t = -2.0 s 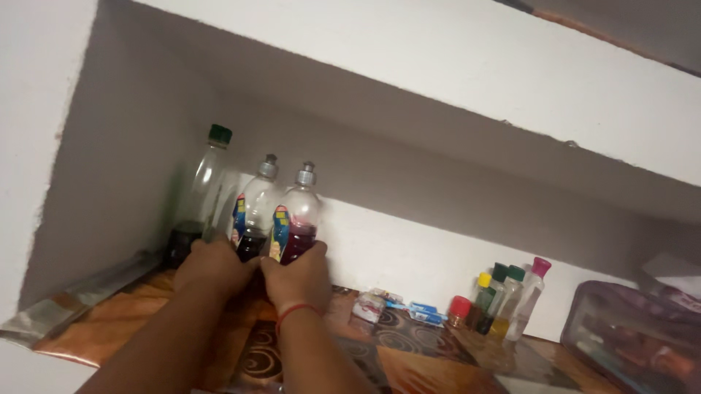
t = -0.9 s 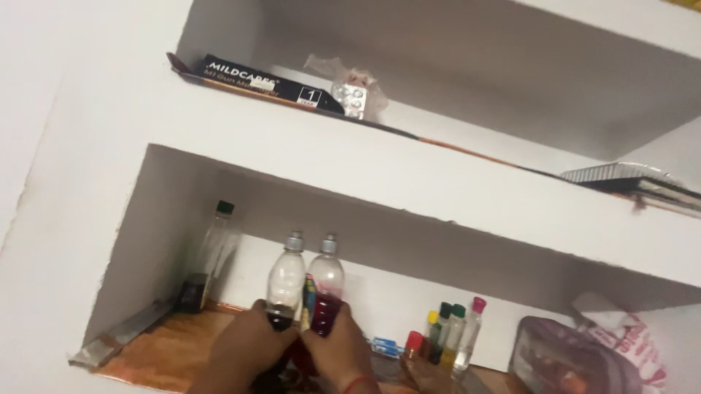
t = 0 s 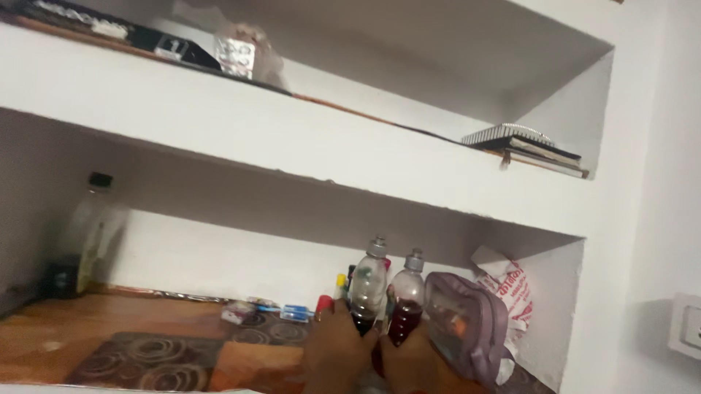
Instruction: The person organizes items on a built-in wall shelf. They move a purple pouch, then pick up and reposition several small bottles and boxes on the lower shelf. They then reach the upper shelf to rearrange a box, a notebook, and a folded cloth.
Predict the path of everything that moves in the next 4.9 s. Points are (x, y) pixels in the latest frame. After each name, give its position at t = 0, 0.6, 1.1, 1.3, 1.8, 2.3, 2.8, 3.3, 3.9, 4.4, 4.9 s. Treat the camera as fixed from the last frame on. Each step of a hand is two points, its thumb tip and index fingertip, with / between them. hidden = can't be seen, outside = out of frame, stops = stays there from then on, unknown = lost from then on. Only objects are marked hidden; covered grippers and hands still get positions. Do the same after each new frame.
grey-capped bottle of dark liquid: (367, 290) (355, 290) (356, 291) (356, 290) (353, 293) (351, 293) (332, 293) (329, 291) (304, 282) (306, 276) (306, 271)
grey-capped bottle of red liquid: (406, 301) (412, 294) (403, 285) (404, 286) (400, 291) stops
left hand: (376, 334)/(341, 313) (364, 336)/(330, 301) (363, 330)/(332, 307) (363, 330)/(331, 306) (348, 331)/(332, 304) (340, 329)/(324, 297) (296, 327)/(298, 310) (294, 325)/(294, 316) (270, 335)/(268, 321) (265, 322)/(261, 305) (268, 325)/(260, 326)
right hand: (385, 331)/(408, 320) (397, 325)/(412, 321) (388, 318)/(407, 313) (387, 323)/(414, 313) (342, 314)/(357, 311) (338, 322)/(350, 310) (321, 316)/(330, 305) (317, 315)/(324, 314) (294, 308)/(311, 305) (293, 313)/(312, 293) (287, 315)/(289, 310)

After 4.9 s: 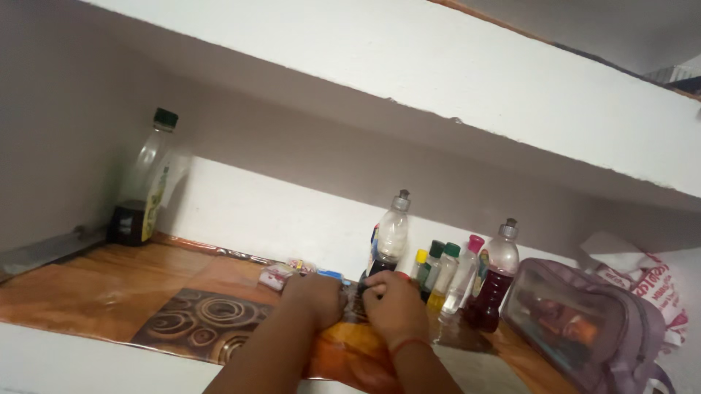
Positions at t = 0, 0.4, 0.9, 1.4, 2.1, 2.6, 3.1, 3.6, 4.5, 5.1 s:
tall green-capped bottle with green label: (146, 178) (146, 178) (146, 178) (147, 181) (186, 184) (206, 193) (291, 201) (341, 235) (357, 243) (357, 243)
left hand: (343, 300)/(332, 300) (342, 289)/(338, 280) (175, 224)/(159, 180) (156, 225)/(115, 192) (164, 223)/(150, 205) (193, 236)/(179, 216) (279, 242)/(263, 230) (344, 278)/(313, 256) (308, 295)/(308, 270) (295, 296)/(305, 276)
right hand: (368, 292)/(368, 286) (350, 295)/(351, 278) (346, 299)/(345, 288) (347, 302)/(347, 289) (341, 305)/(341, 293) (341, 304)/(342, 292) (346, 287)/(347, 276) (332, 306)/(359, 242) (332, 300)/(380, 252) (334, 288)/(373, 255)

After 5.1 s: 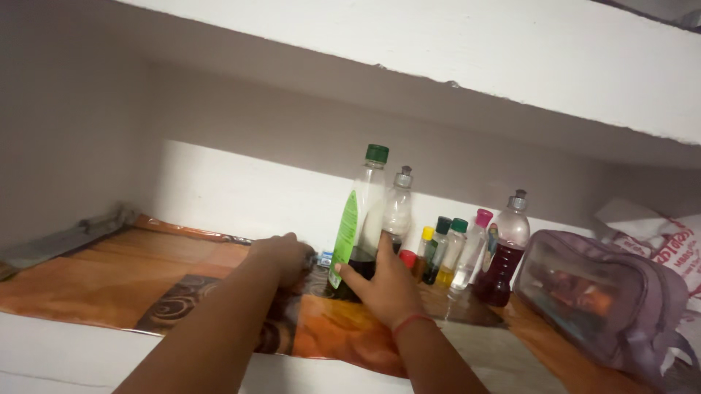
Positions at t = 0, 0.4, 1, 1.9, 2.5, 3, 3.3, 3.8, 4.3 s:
small red and white packet: hidden (225, 253) (232, 261) (232, 261) (232, 261) (232, 261) (232, 261) (232, 261) (203, 255)
small blue and white packets: (325, 259) (325, 259) (325, 259) (283, 244) (272, 253) stops
left hand: (302, 277)/(311, 258) (266, 268)/(267, 257) (302, 261)/(308, 244) (299, 264)/(285, 264) (316, 274)/(320, 238) (322, 270)/(322, 220) (342, 251)/(336, 239) (353, 274)/(346, 227) (257, 266)/(245, 257)
right hand: (337, 268)/(376, 233) (345, 266)/(389, 224) (346, 261)/(393, 230) (337, 265)/(384, 207) (342, 285)/(346, 239) (385, 257)/(409, 232) (377, 270)/(412, 229) (374, 278)/(416, 229) (364, 264)/(384, 222)

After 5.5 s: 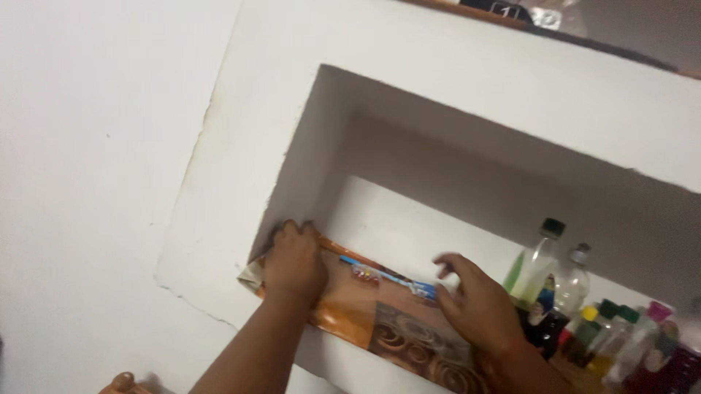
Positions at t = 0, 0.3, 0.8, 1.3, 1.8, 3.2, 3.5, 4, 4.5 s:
small shiny red trinket packet: (365, 275) (365, 275) (365, 275) (365, 275) (378, 274) (330, 238) stops
left hand: (312, 252)/(311, 231) (314, 260)/(303, 238) (311, 260)/(308, 253) (318, 256)/(312, 230) (319, 273)/(322, 246) (327, 256)/(325, 249) (322, 253)/(325, 248) (336, 250)/(327, 246) (321, 256)/(329, 254)
right hand: (437, 291)/(442, 268) (323, 273)/(316, 256) (325, 259)/(320, 248) (398, 276)/(397, 273) (375, 284)/(376, 274) (339, 245)/(338, 225) (396, 284)/(399, 279) (436, 303)/(429, 293) (436, 293)/(434, 289)

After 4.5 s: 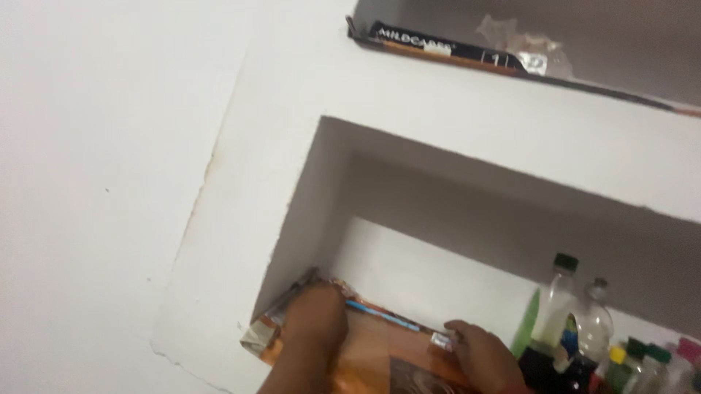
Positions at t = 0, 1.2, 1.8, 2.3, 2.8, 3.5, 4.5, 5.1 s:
small blue and white packets: (442, 340) (428, 323) (353, 305) (355, 304) hidden hidden hidden hidden
left hand: (328, 305)/(335, 302) (330, 303)/(337, 299) (353, 318)/(334, 296) (355, 310)/(340, 288) (401, 306)/(404, 281) (515, 219)/(541, 101) (468, 171)/(498, 66) (465, 170)/(497, 66)
right hand: (451, 339)/(448, 333) (431, 317)/(427, 306) (409, 318)/(401, 315) (380, 320)/(369, 302) (413, 298)/(408, 277) (632, 232)/(671, 106) (615, 221)/(670, 110) (630, 226)/(672, 115)

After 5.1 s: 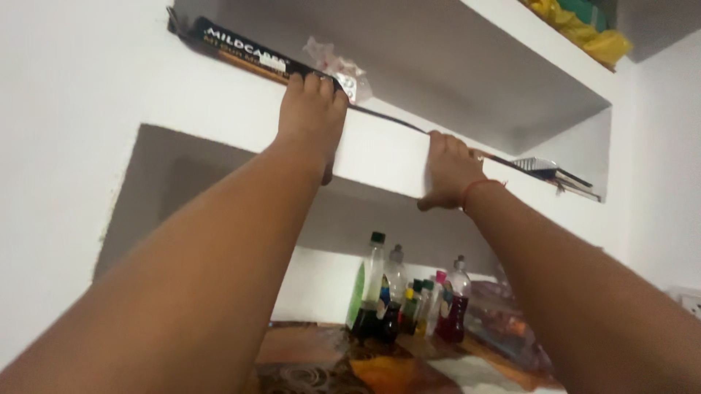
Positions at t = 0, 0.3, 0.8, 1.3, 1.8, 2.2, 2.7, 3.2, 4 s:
left hand: (317, 179)/(335, 91) (315, 180)/(335, 89) (323, 185)/(334, 97) (303, 195)/(317, 102) (311, 190)/(321, 98) (304, 184)/(316, 104) (338, 147)/(319, 130) (421, 107)/(414, 105) (527, 152)/(510, 141)
right hand: (421, 212)/(436, 138) (423, 209)/(435, 137) (418, 208)/(435, 137) (418, 210)/(433, 138) (450, 174)/(440, 132) (420, 117)/(424, 142) (399, 130)/(412, 152) (417, 134)/(411, 143) (532, 162)/(535, 151)

